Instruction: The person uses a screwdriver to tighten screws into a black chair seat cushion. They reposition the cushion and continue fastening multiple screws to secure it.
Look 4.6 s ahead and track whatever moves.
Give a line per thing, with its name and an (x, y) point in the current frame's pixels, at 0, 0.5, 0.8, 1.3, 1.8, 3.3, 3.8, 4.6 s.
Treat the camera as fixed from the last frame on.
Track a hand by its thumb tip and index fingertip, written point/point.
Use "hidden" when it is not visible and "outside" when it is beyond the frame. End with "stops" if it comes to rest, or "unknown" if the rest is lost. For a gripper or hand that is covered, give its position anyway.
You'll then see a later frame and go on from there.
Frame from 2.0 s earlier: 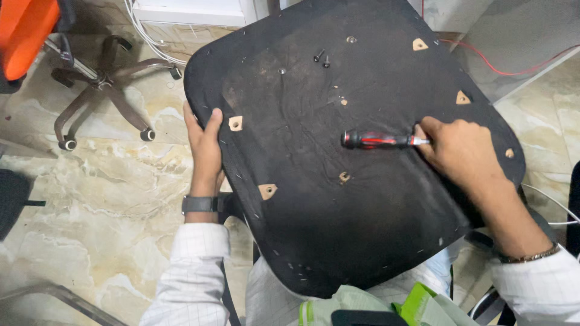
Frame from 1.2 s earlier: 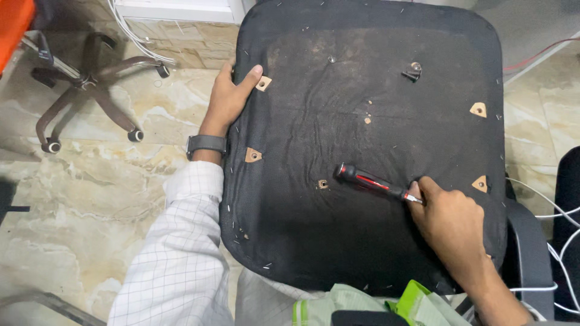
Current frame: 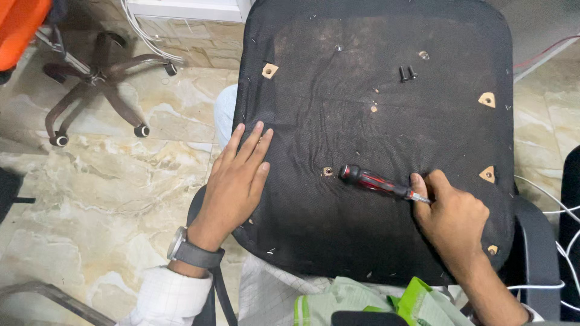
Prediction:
black chair seat cushion: (374, 131) (368, 132) (381, 132) (382, 134) (376, 136) (387, 127) (385, 119) (392, 109)
red and black screwdriver: (382, 185) (382, 180) (396, 181) (397, 183) (389, 186) (428, 178) (435, 270) (524, 185)
left hand: (267, 166)/(269, 132) (265, 57)/(256, 55) (270, 61)/(258, 62) (273, 55)/(258, 65) (263, 53)/(253, 69) (244, 105)/(226, 129) (239, 49)/(237, 58) (237, 117)/(238, 122)
right hand: (413, 177)/(429, 191) (411, 177)/(427, 194) (425, 173)/(443, 191) (422, 174)/(444, 190) (417, 175)/(435, 183) (467, 178)/(474, 180) (462, 201)/(451, 194) (522, 123)/(508, 114)

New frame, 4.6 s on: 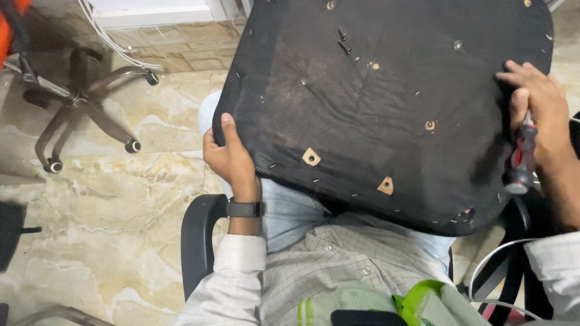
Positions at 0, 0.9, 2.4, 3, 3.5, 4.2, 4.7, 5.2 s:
black chair seat cushion: (381, 91) (392, 89) (374, 85) (381, 90) stops
red and black screwdriver: (524, 152) (438, 209) (451, 199) (469, 153) (473, 69) (528, 74) (548, 117) (546, 113)
black screw: (343, 34) (343, 34) (343, 34) (330, 71) (321, 98) (432, 149) (448, 151) (445, 160)
left hand: (225, 116)/(227, 121) (264, 55)/(238, 69) (335, 73)/(316, 20) (327, 60)/(310, 55) (314, 105)/(310, 93) (410, 150)/(416, 146) (428, 163)/(428, 155) (428, 176)/(424, 168)
right hand: (516, 88)/(501, 82) (464, 153)/(466, 133) (467, 136)/(464, 125) (475, 122)/(471, 139) (457, 115)/(452, 138) (478, 111)/(455, 129) (498, 134)/(473, 151) (496, 133)/(469, 151)

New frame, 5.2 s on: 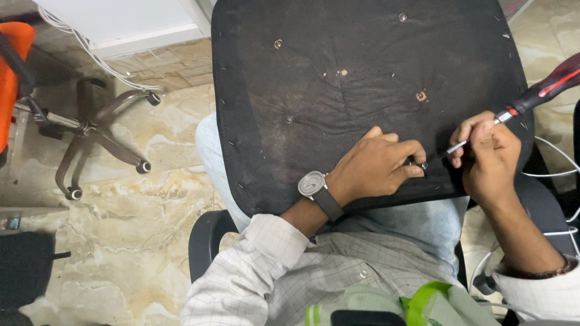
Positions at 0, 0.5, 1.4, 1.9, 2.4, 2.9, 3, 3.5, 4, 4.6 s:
red and black screwdriver: (538, 95) (535, 99) (527, 101) (527, 145) (534, 149) (513, 112) (504, 103) (512, 113) (516, 106) (522, 116)
right hand: (488, 122)/(464, 142) (484, 128)/(459, 146) (466, 129)/(444, 142) (454, 141)/(435, 144) (479, 135)/(450, 144) (458, 137)/(446, 167) (452, 139)/(444, 169) (454, 139)/(433, 163) (465, 132)/(439, 155) (468, 135)/(441, 154)

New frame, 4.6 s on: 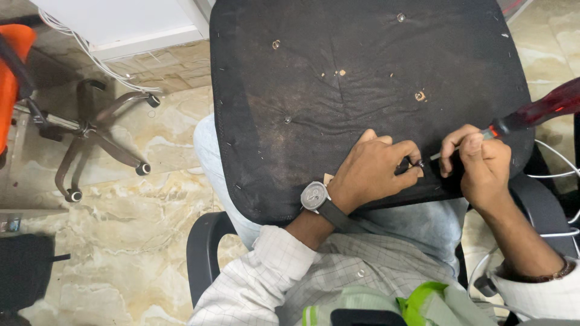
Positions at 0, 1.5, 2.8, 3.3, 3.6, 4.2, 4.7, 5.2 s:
red and black screwdriver: (527, 116) (504, 92) (501, 105) (501, 91) (498, 89) (502, 89) (511, 94) (518, 104)
black screw: (420, 164) (423, 161) (409, 159) (412, 165) (414, 169) (416, 173) (418, 167) (419, 161)
left hand: (421, 175)/(413, 165) (428, 170)/(417, 163) (417, 174)/(417, 152) (422, 177)/(417, 169) (426, 181)/(408, 164) (424, 188)/(421, 170) (422, 174)/(421, 162) (427, 172)/(415, 159)
right hand: (473, 135)/(445, 155) (453, 130)/(441, 156) (446, 133)/(428, 145) (452, 130)/(434, 143) (452, 131)/(434, 144) (454, 133)/(435, 146) (457, 135)/(435, 150) (459, 137)/(436, 148)

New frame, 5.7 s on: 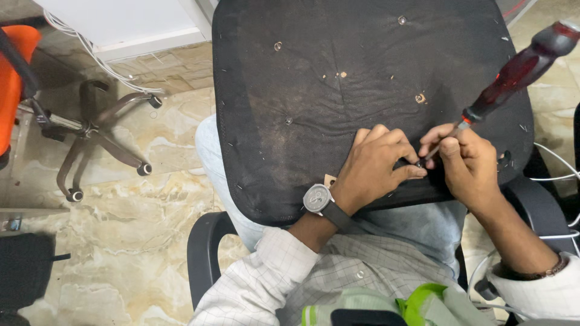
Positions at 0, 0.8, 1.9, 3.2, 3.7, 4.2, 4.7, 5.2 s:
red and black screwdriver: (501, 91) (487, 92) (494, 95) (497, 92) (503, 93) (498, 94) (486, 89) (482, 95)
right hand: (445, 137)/(428, 143) (439, 142)/(433, 143) (437, 143)/(448, 144) (440, 140)/(430, 145) (444, 138)/(439, 139) (442, 140)/(438, 140) (440, 139)/(434, 131) (434, 146)/(441, 140)

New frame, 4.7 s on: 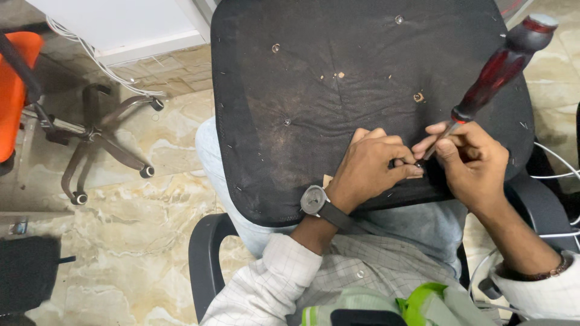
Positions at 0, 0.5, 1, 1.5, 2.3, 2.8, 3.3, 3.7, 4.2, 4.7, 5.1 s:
red and black screwdriver: (485, 87) (481, 94) (500, 98) (491, 89) (497, 88) (521, 95) (522, 93) (513, 93) (510, 97) (500, 96) (498, 92)
right hand: (439, 138)/(433, 130) (434, 145)/(440, 139) (439, 144)/(439, 137) (437, 142)/(432, 141) (435, 144)/(444, 145) (442, 140)/(447, 133) (458, 136)/(454, 132) (455, 137)/(451, 135) (443, 138)/(445, 138) (442, 142)/(438, 143) (443, 142)/(438, 134)

